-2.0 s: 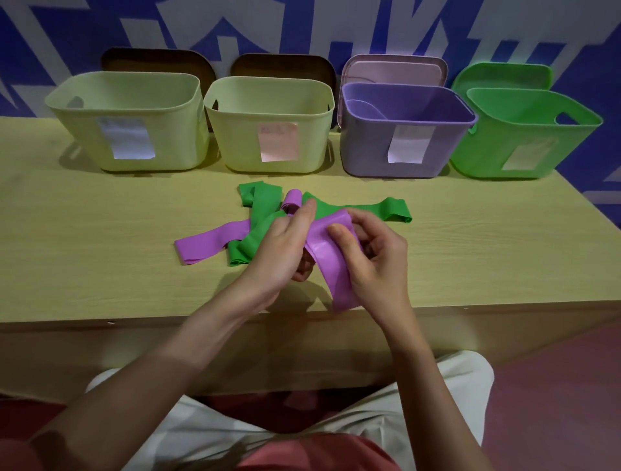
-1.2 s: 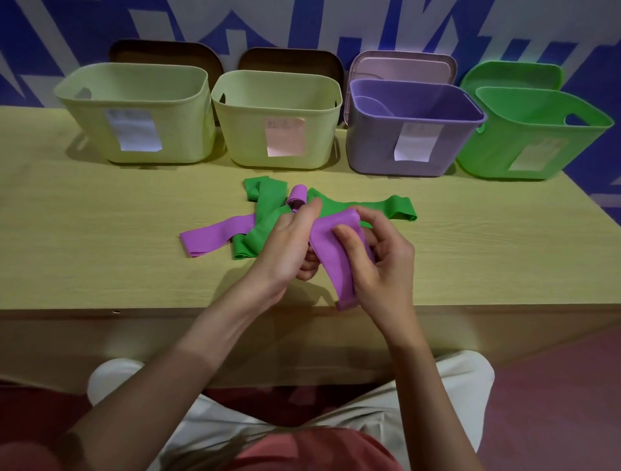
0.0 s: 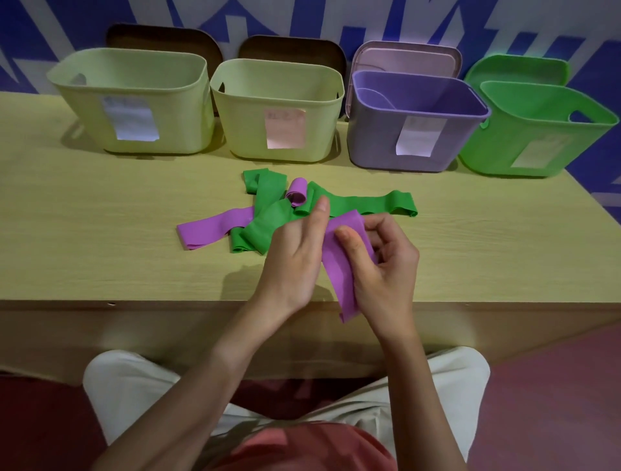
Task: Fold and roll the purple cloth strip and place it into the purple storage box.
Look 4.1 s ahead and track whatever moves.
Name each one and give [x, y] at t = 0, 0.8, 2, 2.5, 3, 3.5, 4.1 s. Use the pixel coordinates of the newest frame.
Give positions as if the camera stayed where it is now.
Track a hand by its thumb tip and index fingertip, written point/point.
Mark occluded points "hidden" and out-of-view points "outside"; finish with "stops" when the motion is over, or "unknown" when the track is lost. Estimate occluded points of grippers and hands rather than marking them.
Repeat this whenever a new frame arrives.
purple cloth strip: [341, 254] [335, 254] [334, 261] [337, 260] [343, 246] [354, 242] [345, 226]
left hand: [325, 196]/[319, 250] [318, 198]/[313, 256] [309, 211]/[306, 260] [321, 210]/[326, 254] [310, 210]/[317, 259] [329, 205]/[329, 252] [320, 205]/[325, 247]
right hand: [335, 225]/[345, 228] [338, 232]/[346, 230] [330, 250]/[340, 249] [337, 246]/[341, 228] [334, 247]/[338, 214] [344, 242]/[359, 222] [358, 236]/[362, 212]

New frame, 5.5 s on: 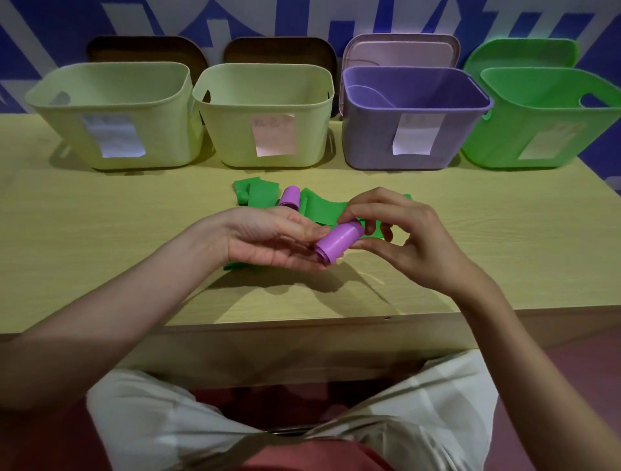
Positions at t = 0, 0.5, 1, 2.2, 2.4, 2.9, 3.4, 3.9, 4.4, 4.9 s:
purple cloth strip: [339, 242] [370, 157] [412, 88] [410, 133] hidden hidden hidden hidden hidden hidden
purple cloth strip: [290, 198] [290, 198] [290, 198] [290, 198] [290, 198] [290, 198] [290, 198] [203, 231] [224, 108] [256, 70]
green cloth strip: [260, 193] [260, 193] [260, 193] [260, 193] [260, 193] [260, 193] [260, 193] [260, 193] [247, 174] [263, 202]
left hand: [328, 244]/[340, 251] [360, 157]/[368, 158] [411, 94]/[408, 94] [411, 136]/[401, 134] [411, 96]/[394, 109] [310, 124]/[310, 132] [181, 216]/[171, 217] [179, 212]/[174, 211] [215, 34]/[215, 13] outside
right hand: [349, 242]/[341, 218] [397, 141]/[395, 123] [451, 77]/[455, 76] [452, 88]/[458, 82] [452, 73]/[458, 66] [322, 179]/[324, 160] [270, 236]/[261, 209] [271, 253]/[265, 221] [280, 187]/[295, 138] [266, 171]/[293, 96]

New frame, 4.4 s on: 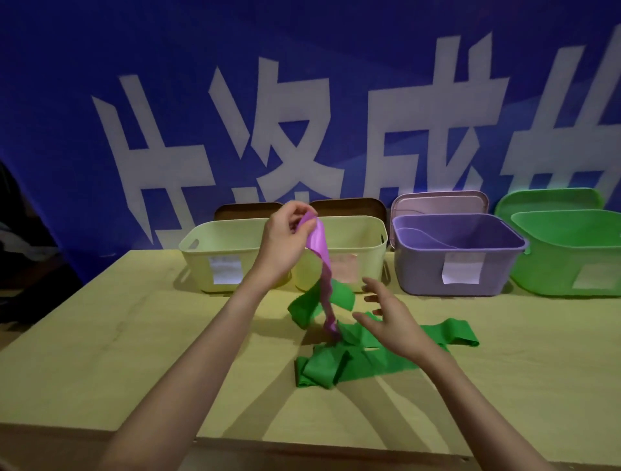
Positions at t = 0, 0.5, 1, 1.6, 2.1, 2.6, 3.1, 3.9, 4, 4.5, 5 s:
purple cloth strip: [323, 267] [343, 246] [370, 251] [367, 311] [416, 345] [415, 349] [416, 348] [417, 355] stops
green cloth strip: [320, 299] [330, 321] stops
left hand: [315, 219]/[317, 210] [337, 189]/[340, 181] [344, 188]/[348, 183] [329, 251]/[327, 243] [405, 305]/[402, 298] [416, 415]/[415, 403] [420, 411]/[422, 399] [425, 426]/[419, 419] [425, 427]/[418, 419] [424, 421]/[412, 422] [409, 421]/[407, 415]
right hand: [351, 313]/[361, 275] [345, 304]/[362, 250] [363, 317]/[365, 287] [391, 372]/[379, 361] [432, 392]/[431, 393] [434, 401]/[432, 403] [438, 414]/[438, 407] [439, 427]/[439, 424] [440, 425]/[439, 423] [443, 424]/[439, 416] [444, 422]/[442, 418]

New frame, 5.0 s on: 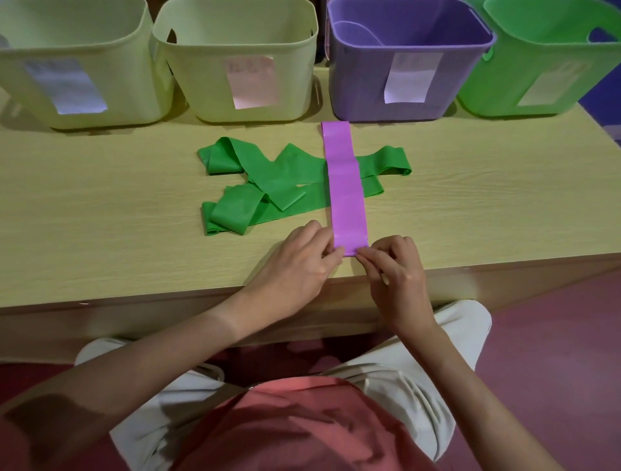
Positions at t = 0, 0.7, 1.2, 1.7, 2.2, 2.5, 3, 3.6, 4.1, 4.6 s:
purple cloth strip: [345, 189] [344, 190] [343, 185] [344, 184] [344, 182] [340, 185] [326, 194] [326, 226] [318, 250] [318, 264]
left hand: [331, 253]/[329, 249] [333, 273]/[331, 240] [335, 261]/[336, 219] [341, 247]/[336, 217] [337, 226]/[339, 223] [327, 194]/[338, 191] [314, 167]/[321, 162] [303, 166]/[316, 190] [296, 191]/[314, 212] [283, 200]/[297, 243]
right hand: [365, 250]/[363, 247] [363, 266]/[359, 244] [357, 243]/[355, 234] [359, 236]/[359, 233] [352, 236]/[355, 229] [354, 199]/[349, 195] [347, 171]/[340, 172] [338, 184]/[343, 186] [344, 213]/[330, 219] [326, 220]/[342, 229]

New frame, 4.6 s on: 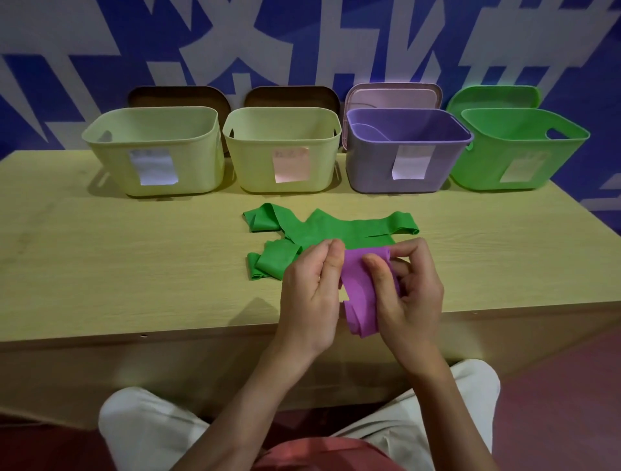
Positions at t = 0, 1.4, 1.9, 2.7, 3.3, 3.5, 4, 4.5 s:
purple cloth strip: [361, 286] [353, 290] [358, 302] [363, 300] [362, 300] [361, 299] [369, 305] [364, 304]
left hand: [337, 240]/[341, 274] [328, 243]/[338, 289] [334, 236]/[342, 294] [341, 258]/[353, 286] [334, 250]/[344, 298] [336, 256]/[346, 286] [352, 257]/[353, 304] [340, 250]/[346, 290]
right hand: [366, 254]/[380, 259] [352, 266]/[360, 259] [354, 274]/[370, 275] [362, 276]/[369, 267] [370, 277]/[367, 273] [364, 277]/[374, 248] [367, 275]/[372, 272] [368, 278]/[366, 250]

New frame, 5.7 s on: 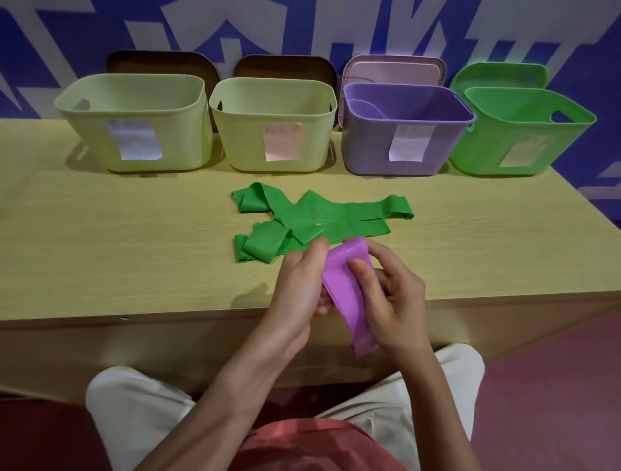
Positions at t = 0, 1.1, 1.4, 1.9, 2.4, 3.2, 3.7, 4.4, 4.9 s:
purple cloth strip: [347, 287] [338, 285] [336, 279] [332, 281] [332, 271] [333, 264] [337, 265] [335, 266] [327, 265]
left hand: [327, 241]/[332, 274] [322, 251]/[322, 279] [313, 232]/[321, 281] [313, 238]/[311, 274] [304, 219]/[312, 267] [303, 233]/[314, 256] [310, 224]/[322, 258] [308, 216]/[318, 269] [294, 239]/[310, 265]
right hand: [353, 260]/[347, 242] [341, 256]/[338, 253] [340, 252]/[342, 258] [326, 253]/[321, 244] [330, 242]/[332, 252] [328, 239]/[328, 233] [336, 239]/[334, 240] [335, 245]/[344, 239] [328, 250]/[332, 212]

